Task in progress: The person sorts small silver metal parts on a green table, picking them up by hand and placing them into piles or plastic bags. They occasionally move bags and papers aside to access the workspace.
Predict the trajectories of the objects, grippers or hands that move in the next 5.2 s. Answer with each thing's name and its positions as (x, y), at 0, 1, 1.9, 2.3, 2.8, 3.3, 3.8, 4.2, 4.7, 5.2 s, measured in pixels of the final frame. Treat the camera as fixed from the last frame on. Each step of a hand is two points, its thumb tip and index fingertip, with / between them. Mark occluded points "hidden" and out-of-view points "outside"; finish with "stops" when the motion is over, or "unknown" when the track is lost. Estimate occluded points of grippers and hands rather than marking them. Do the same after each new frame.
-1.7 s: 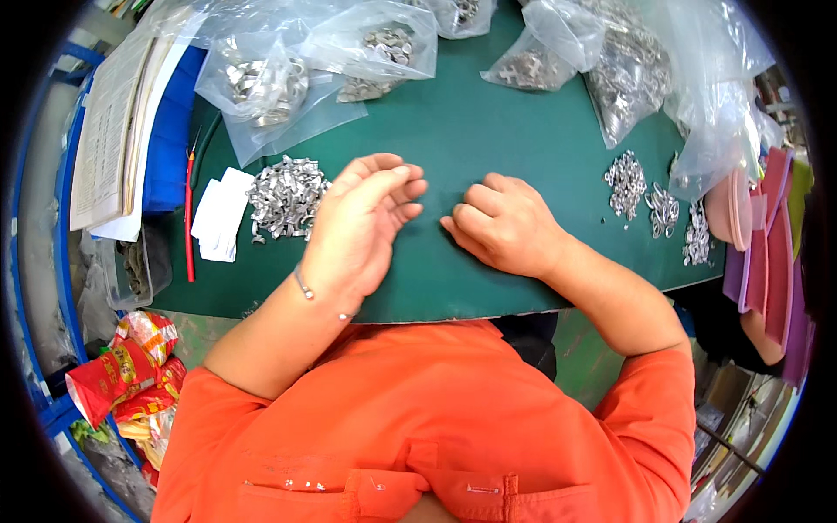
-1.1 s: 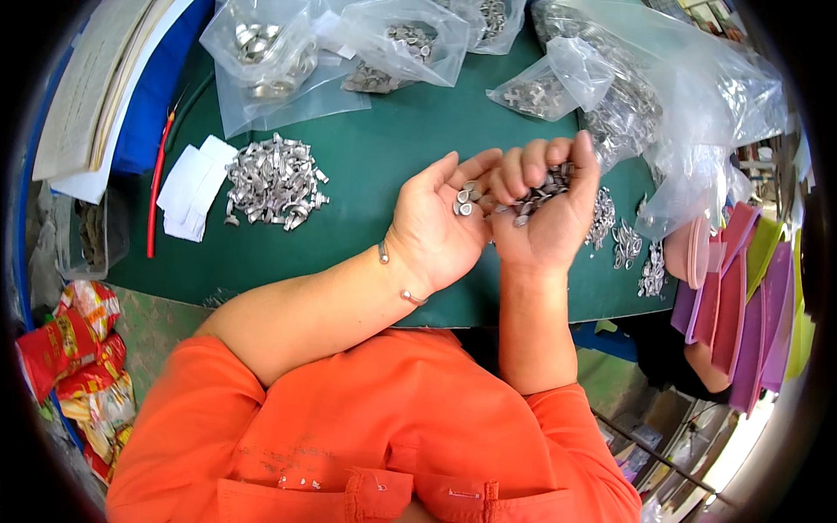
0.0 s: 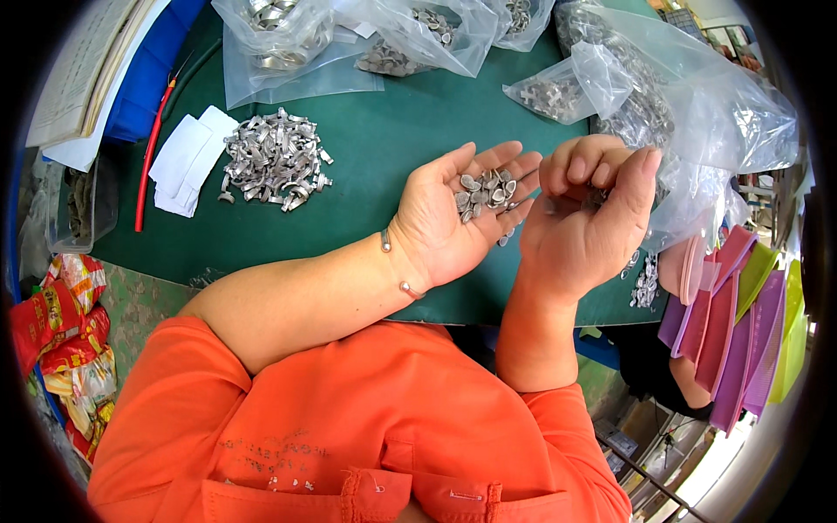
handful of silver teardrop parts: (487, 194) (481, 191) (443, 125) outside outside hidden hidden hidden hidden hidden
small cluster of silver teardrop parts: hidden (506, 228) (506, 228) (506, 228) (500, 231) (483, 184) (486, 191) (504, 217) (489, 179) hidden
left hand: (471, 144)/(517, 145) (470, 143)/(513, 142) (452, 67)/(460, 91) outside outside outside (464, 144)/(486, 160) (461, 194)/(471, 178) (481, 133)/(487, 156) outside/(441, 1)
right hand: (658, 155)/(605, 180) (628, 162)/(615, 148) (605, 218)/(601, 200) (608, 231)/(605, 216) (469, 245)/(510, 199) (467, 200)/(487, 211) (523, 150)/(515, 164) (496, 233)/(505, 204) (490, 179)/(489, 159) (502, 209)/(503, 202)

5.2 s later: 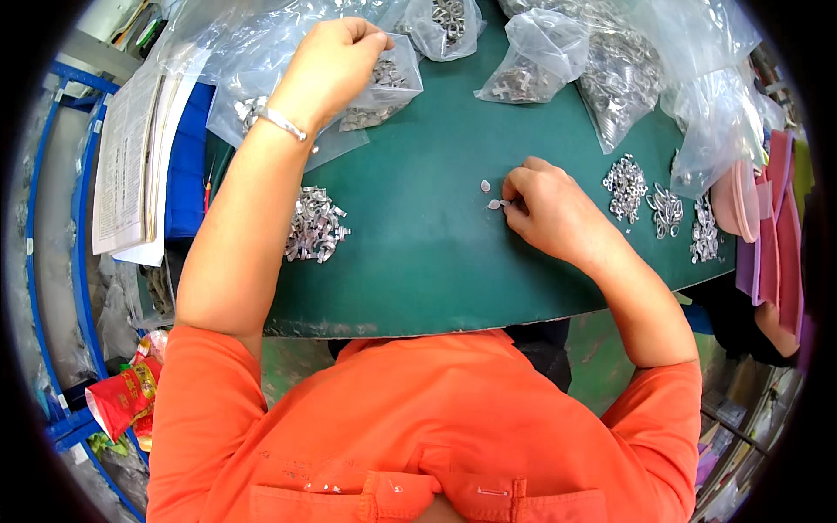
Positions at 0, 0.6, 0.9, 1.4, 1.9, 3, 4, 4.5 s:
single silver teardrop part: (485, 186) (485, 186) (481, 192) (473, 204) (470, 201) stops
a few silver teardrop parts: (496, 204) (523, 200) (525, 198) (530, 194) hidden hidden hidden hidden
left hand: (383, 40)/(382, 46) (475, 187)/(474, 179) (473, 191)/(473, 187) (465, 205)/(467, 181) (458, 195)/(456, 180) (455, 191)/(450, 179) (457, 196)/(467, 191) (456, 196)/(465, 187)
right hand: (515, 207)/(515, 199) (531, 201)/(528, 194) (497, 212)/(502, 203) (512, 181)/(508, 180) (476, 211)/(473, 192) (474, 211)/(478, 200) (482, 206)/(480, 187) (480, 206)/(478, 191)

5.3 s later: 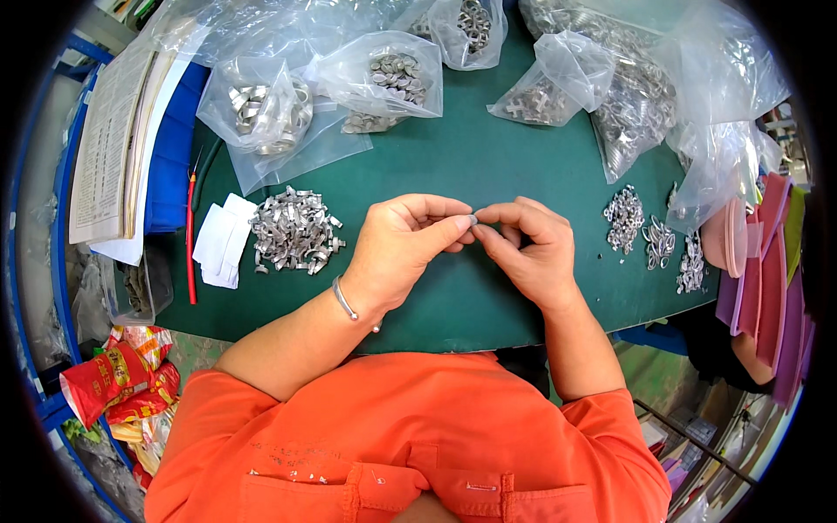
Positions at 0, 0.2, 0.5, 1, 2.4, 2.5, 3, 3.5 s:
small clear bag of teardrop parts: (386, 80) (386, 80) (386, 80) (386, 80) (471, 214) (480, 213) (435, 210) (389, 182)
large clear plastic bag with some metal parts: (715, 157) (715, 157) (715, 157) (715, 157) (715, 157) (715, 157) (748, 154) (716, 132)
left hand: (462, 217)/(467, 209) (461, 217)/(464, 211) (463, 225)/(465, 215) (380, 65)/(391, 48) (402, 167)/(399, 140) (425, 181)/(413, 123) (428, 285)/(423, 152) (391, 189)/(397, 168)
right hand: (482, 228)/(482, 215) (528, 197)/(491, 177) (561, 169)/(498, 155) (454, 94)/(428, 57) (567, 176)/(631, 130) (677, 165)/(722, 167) unknown

